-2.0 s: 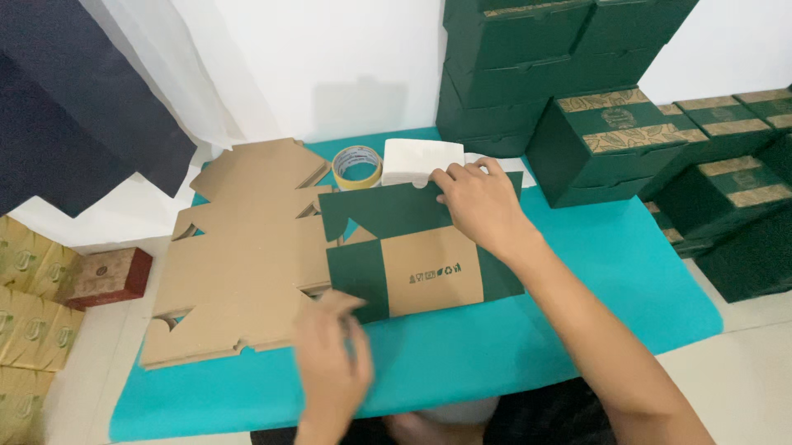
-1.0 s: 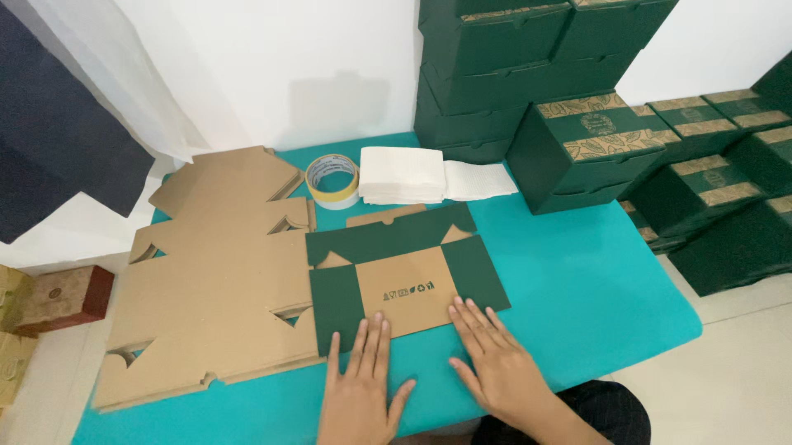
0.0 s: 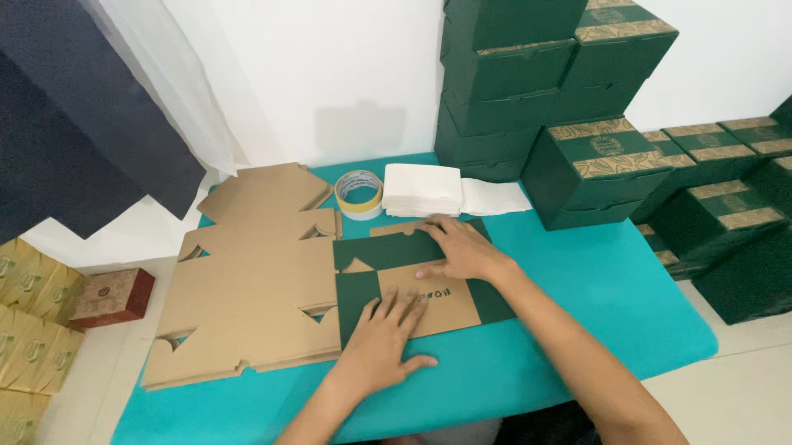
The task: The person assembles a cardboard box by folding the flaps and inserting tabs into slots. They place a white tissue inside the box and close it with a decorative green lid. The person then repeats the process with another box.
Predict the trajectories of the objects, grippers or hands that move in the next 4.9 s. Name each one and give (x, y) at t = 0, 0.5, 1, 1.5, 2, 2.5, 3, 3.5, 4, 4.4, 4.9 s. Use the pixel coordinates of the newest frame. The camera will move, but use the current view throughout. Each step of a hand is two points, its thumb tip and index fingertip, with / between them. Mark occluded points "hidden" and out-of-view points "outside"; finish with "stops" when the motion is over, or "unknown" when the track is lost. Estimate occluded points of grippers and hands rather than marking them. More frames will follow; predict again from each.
green and brown cardboard box blank: (423, 279) (426, 275) (430, 285) (436, 277) (438, 289) (454, 328) (483, 306) (470, 325) (443, 333) (446, 327) (471, 320)
left hand: (436, 360)/(426, 299) (397, 269)/(386, 219) (394, 304)/(396, 311) (433, 326)/(426, 298) (476, 378)/(465, 329) (478, 416)/(483, 390) (476, 423)/(469, 362) (363, 357)/(412, 341) (344, 388)/(316, 349) (341, 373)/(336, 340) (419, 360)/(399, 321)
right hand: (417, 274)/(416, 224) (433, 268)/(432, 220) (469, 306)/(482, 301) (458, 262)/(462, 228) (450, 274)/(451, 234) (514, 315)/(508, 290) (544, 307)/(540, 281) (472, 410)/(425, 346) (423, 434)/(409, 355) (410, 389)/(393, 354) (426, 380)/(410, 350)

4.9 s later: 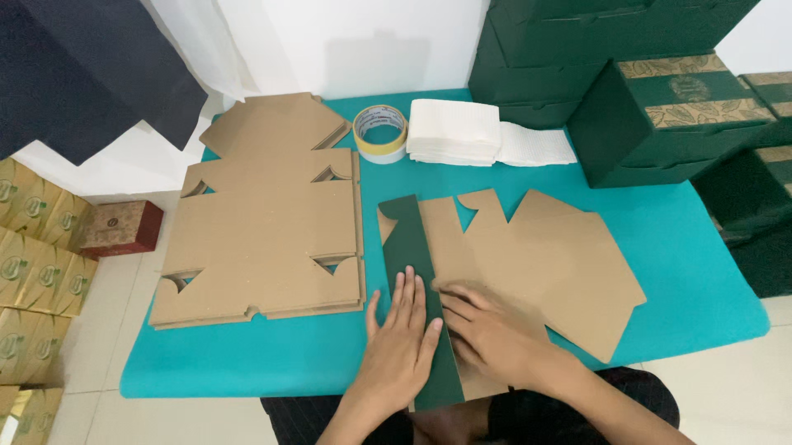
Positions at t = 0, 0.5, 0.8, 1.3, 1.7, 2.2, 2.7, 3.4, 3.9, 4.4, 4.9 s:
green and brown cardboard box blank: (501, 282) (505, 281) (506, 280) (504, 280) (500, 285) (480, 274) (480, 278) (480, 262) stops
left hand: (442, 321)/(421, 277) (443, 318)/(416, 284) (439, 355)/(411, 310) (465, 405)/(413, 332) (413, 371)/(414, 315) (341, 332)/(333, 306) (421, 391)/(402, 316) (409, 316)/(391, 284) (399, 348)/(423, 319) (378, 387)/(364, 330) (337, 358)/(354, 326)
right hand: (446, 340)/(430, 307) (421, 284)/(386, 263) (419, 277)/(382, 261) (426, 255)/(377, 228) (453, 275)/(441, 240) (461, 367)/(458, 296) (473, 367)/(457, 328) (461, 305)/(472, 262) (473, 342)/(447, 320) (456, 338)/(445, 314) (370, 343)/(377, 324)

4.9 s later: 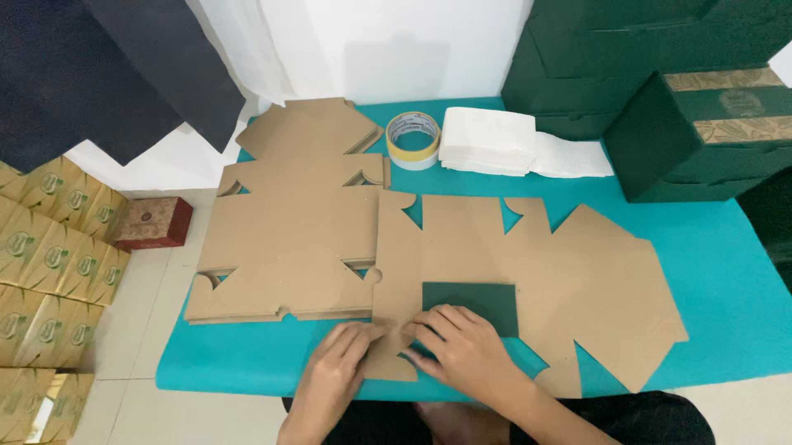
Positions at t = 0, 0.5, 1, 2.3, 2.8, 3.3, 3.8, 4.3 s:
green and brown cardboard box blank: (517, 279) (518, 279) (521, 279) (485, 269) (480, 261) stops
left hand: (368, 362)/(386, 331) (388, 323)/(361, 329) (397, 340)/(406, 324) (410, 328)/(389, 285) (504, 367)/(495, 322) (503, 354)/(494, 313) (517, 332)/(507, 299) (575, 382)/(548, 314)
right hand: (403, 350)/(410, 330) (408, 328)/(422, 297) (411, 326)/(428, 284) (543, 352)/(507, 330) (513, 319)/(530, 267) (516, 314)/(542, 254) (560, 313)/(557, 275) (584, 382)/(578, 324)

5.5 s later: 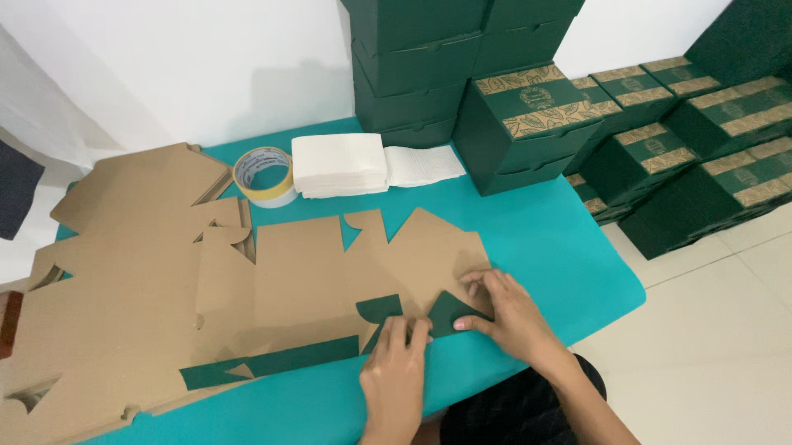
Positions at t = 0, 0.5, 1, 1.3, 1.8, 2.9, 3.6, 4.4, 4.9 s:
green and brown cardboard box blank: (346, 287) (349, 287) (350, 291) (349, 293) (349, 332) (352, 315) (350, 310) (332, 320) (339, 322)
left hand: (425, 332)/(421, 331) (425, 377)/(430, 334) (410, 398)/(419, 368) (251, 382)/(152, 379) (182, 365)/(177, 338) (196, 304)/(180, 233) (318, 307)/(318, 268) (322, 306)/(308, 247) (332, 310)/(315, 262)
right hand: (455, 322)/(459, 285) (433, 331)/(445, 275) (472, 308)/(466, 259) (439, 264)/(445, 214) (443, 292)/(445, 284) (370, 251)/(379, 230) (339, 266)/(348, 227) (321, 313)/(311, 273) (306, 272)/(293, 245)

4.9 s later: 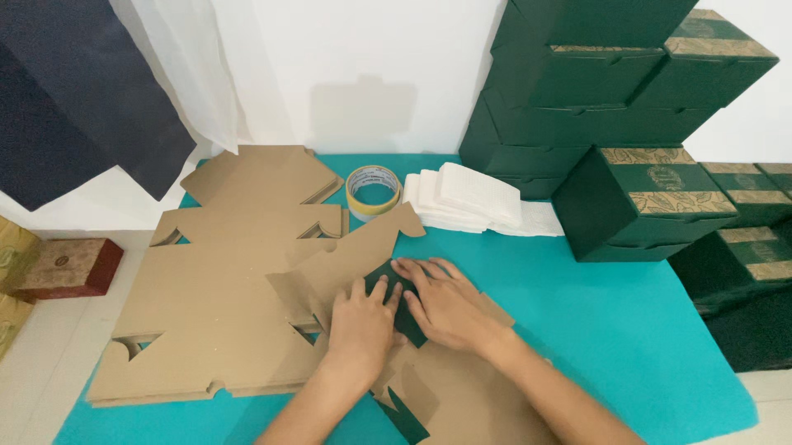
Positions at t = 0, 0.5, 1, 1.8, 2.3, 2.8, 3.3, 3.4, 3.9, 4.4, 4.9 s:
green and brown cardboard box blank: (418, 352) (422, 356) (422, 352) (420, 355) (420, 356) (419, 357) (436, 354) (432, 349) (428, 347) (428, 349) (420, 349)
left hand: (406, 337)/(399, 285) (408, 337)/(400, 285) (410, 338)/(402, 284) (411, 336)/(404, 289) (410, 336)/(398, 292) (406, 338)/(399, 290) (464, 366)/(444, 355) (472, 398)/(456, 370) (472, 436)/(453, 373) (471, 432)/(456, 375) (476, 438)/(458, 374)
right hand: (406, 295)/(395, 265) (445, 337)/(434, 296) (407, 251)/(422, 226) (398, 253)/(406, 232) (390, 263)/(378, 240) (428, 287)/(401, 265) (479, 358)/(500, 293) (477, 356)/(507, 295) (472, 355)/(508, 302) (484, 348)/(502, 315) (482, 374)/(467, 331)

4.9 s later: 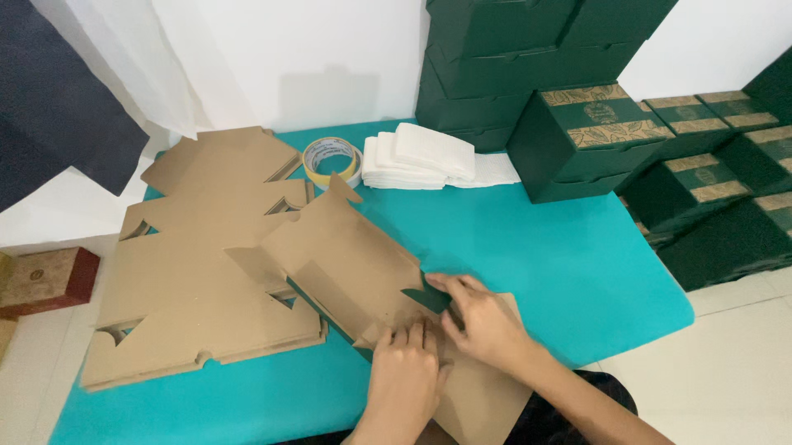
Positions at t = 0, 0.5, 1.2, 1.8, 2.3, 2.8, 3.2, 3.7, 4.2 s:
green and brown cardboard box blank: (390, 300) (389, 304) (402, 323) (399, 316) (371, 288) (367, 286) (365, 279) (359, 276) (355, 274)
left hand: (450, 372)/(428, 319) (440, 366)/(425, 332) (405, 411)/(412, 378) (391, 398)/(394, 387) (385, 375)/(340, 367) (390, 361)/(320, 352) (372, 363)/(290, 324) (376, 350)/(374, 314) (385, 370)/(404, 339)
right hand: (446, 313)/(429, 277) (448, 348)/(432, 296) (526, 378)/(501, 351) (450, 333)/(428, 305) (470, 304)/(467, 293) (446, 297)/(444, 298) (445, 294)/(455, 288) (423, 291)/(446, 246) (405, 324)/(421, 247)

